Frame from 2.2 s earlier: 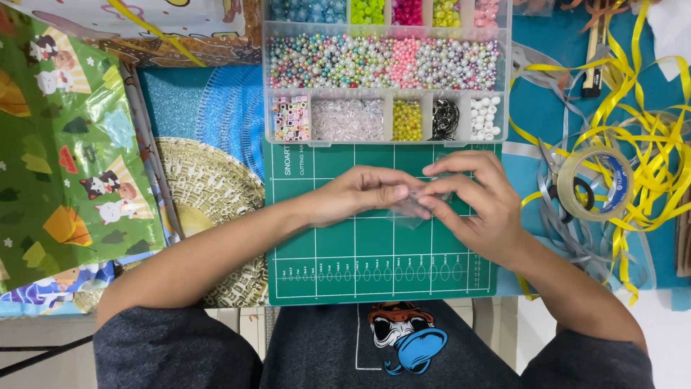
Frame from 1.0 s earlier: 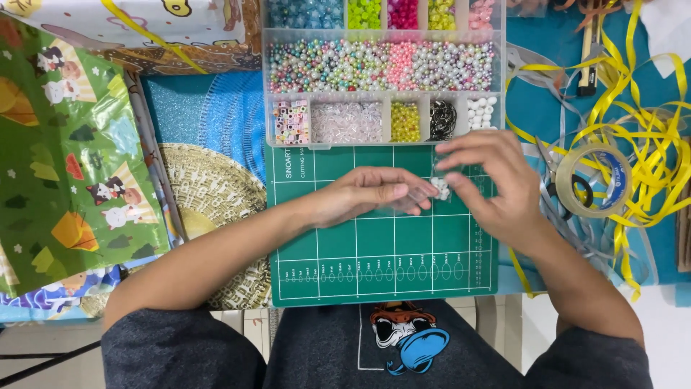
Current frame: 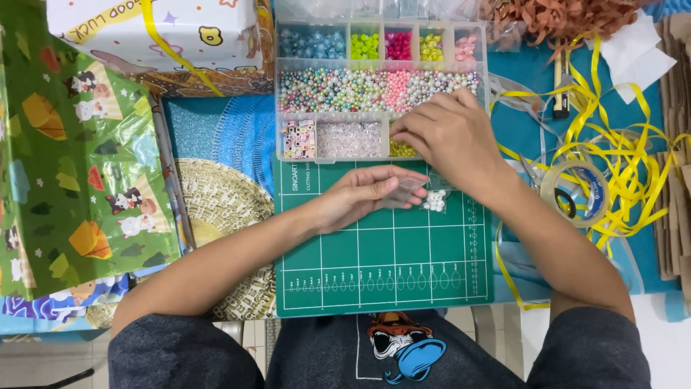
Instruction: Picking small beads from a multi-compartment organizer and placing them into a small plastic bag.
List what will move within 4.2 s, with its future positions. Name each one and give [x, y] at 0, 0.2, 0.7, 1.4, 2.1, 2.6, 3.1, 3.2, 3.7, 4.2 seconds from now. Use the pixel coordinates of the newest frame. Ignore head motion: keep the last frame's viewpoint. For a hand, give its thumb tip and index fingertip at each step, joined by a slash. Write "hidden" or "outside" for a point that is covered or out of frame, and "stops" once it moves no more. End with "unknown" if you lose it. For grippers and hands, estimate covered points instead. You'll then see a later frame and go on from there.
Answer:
pinch of yellow beads: hidden hidden hidden hidden hidden hidden hidden [403, 143] [423, 166] [423, 170]
right hand: [393, 132]/[399, 130] [409, 145]/[410, 140] [421, 173]/[414, 167] [418, 173]/[409, 165] [431, 150]/[423, 143] [390, 140]/[402, 136] [401, 137]/[402, 129] [407, 143]/[405, 135] [422, 172]/[419, 164] [421, 172]/[416, 165]

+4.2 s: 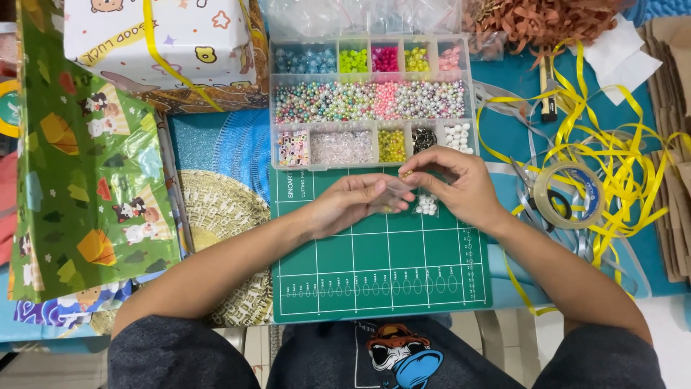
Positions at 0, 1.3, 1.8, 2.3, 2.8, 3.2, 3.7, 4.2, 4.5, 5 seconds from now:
right hand: [406, 174]/[402, 168] [404, 177]/[401, 168] [408, 174]/[403, 169] [408, 176]/[402, 169] [409, 174]/[398, 168] [407, 178]/[395, 169] [411, 171]/[406, 136] [406, 174]/[405, 131] [409, 164]/[396, 142] [384, 150]/[387, 136]

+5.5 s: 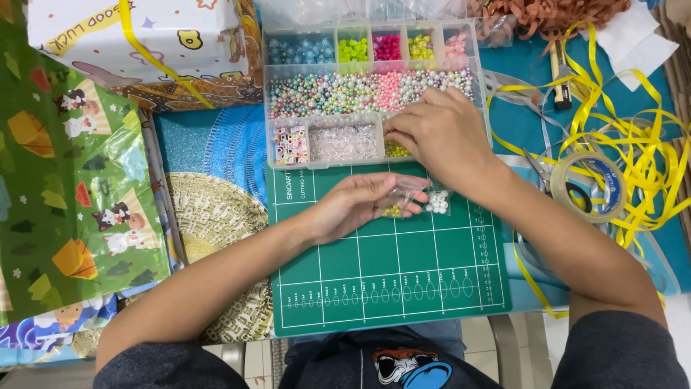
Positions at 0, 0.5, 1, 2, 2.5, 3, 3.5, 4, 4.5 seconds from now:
pinch of yellow beads: hidden hidden hidden hidden hidden hidden hidden [395, 134] [427, 143]
right hand: [390, 135]/[392, 132] [411, 167]/[403, 157] [418, 173]/[414, 170] [418, 168]/[399, 165] [415, 173]/[394, 166] [434, 141]/[419, 125] [399, 147]/[401, 136] [401, 133]/[401, 129] [422, 146]/[419, 140]

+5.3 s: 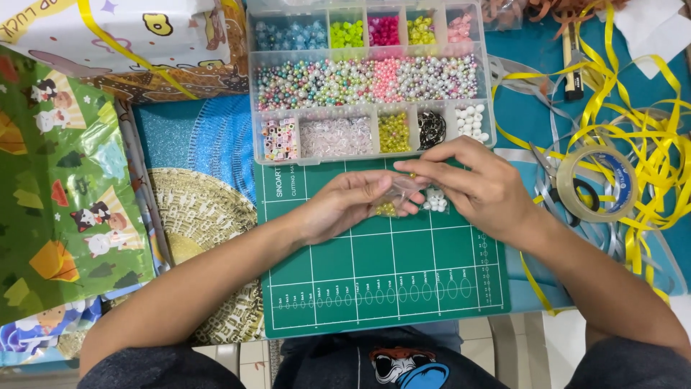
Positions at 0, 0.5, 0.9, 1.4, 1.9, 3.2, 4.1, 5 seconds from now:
right hand: [424, 170]/[406, 165] [419, 173]/[408, 160] [414, 174]/[404, 160] [412, 174]/[402, 158] [414, 176]/[404, 162] [417, 174]/[394, 161] [420, 169]/[388, 162] [388, 135]/[392, 126]

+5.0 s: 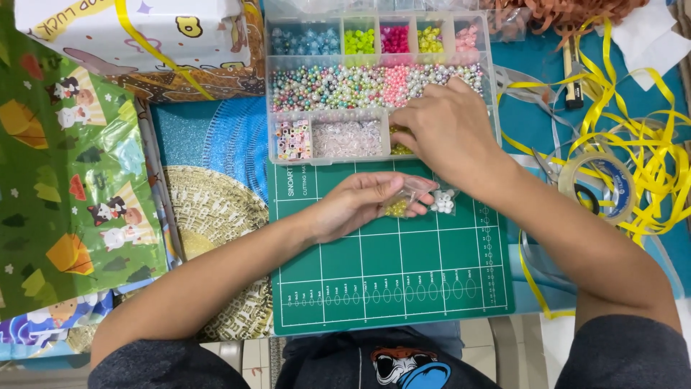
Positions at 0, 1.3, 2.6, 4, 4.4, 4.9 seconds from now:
right hand: [397, 139]/[401, 130] [428, 176]/[422, 168] [427, 171]/[418, 160] [431, 177]/[409, 163] [428, 176]/[403, 165] [433, 145]/[423, 134]

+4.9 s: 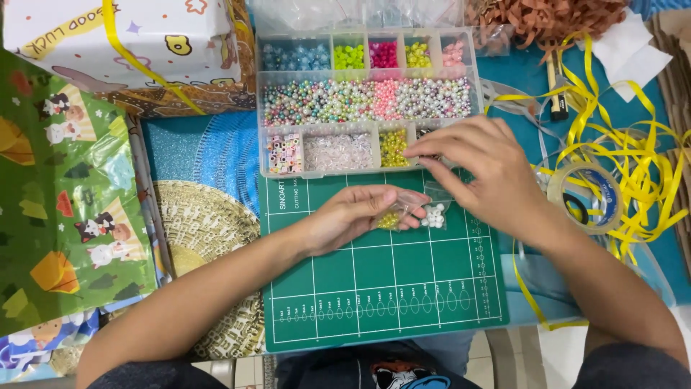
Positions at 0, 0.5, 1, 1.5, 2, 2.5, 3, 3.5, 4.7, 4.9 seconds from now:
pinch of yellow beads: hidden hidden hidden hidden hidden hidden [407, 145] [415, 146] [418, 183] [413, 187]
right hand: [422, 160]/[412, 150] [399, 170]/[397, 141] [394, 138]/[399, 131] [394, 163]/[394, 149] [387, 162]/[393, 150] [387, 153]/[389, 146] [409, 143]/[403, 140] [417, 146]/[412, 137] [418, 185]/[410, 173] [414, 186]/[405, 176]

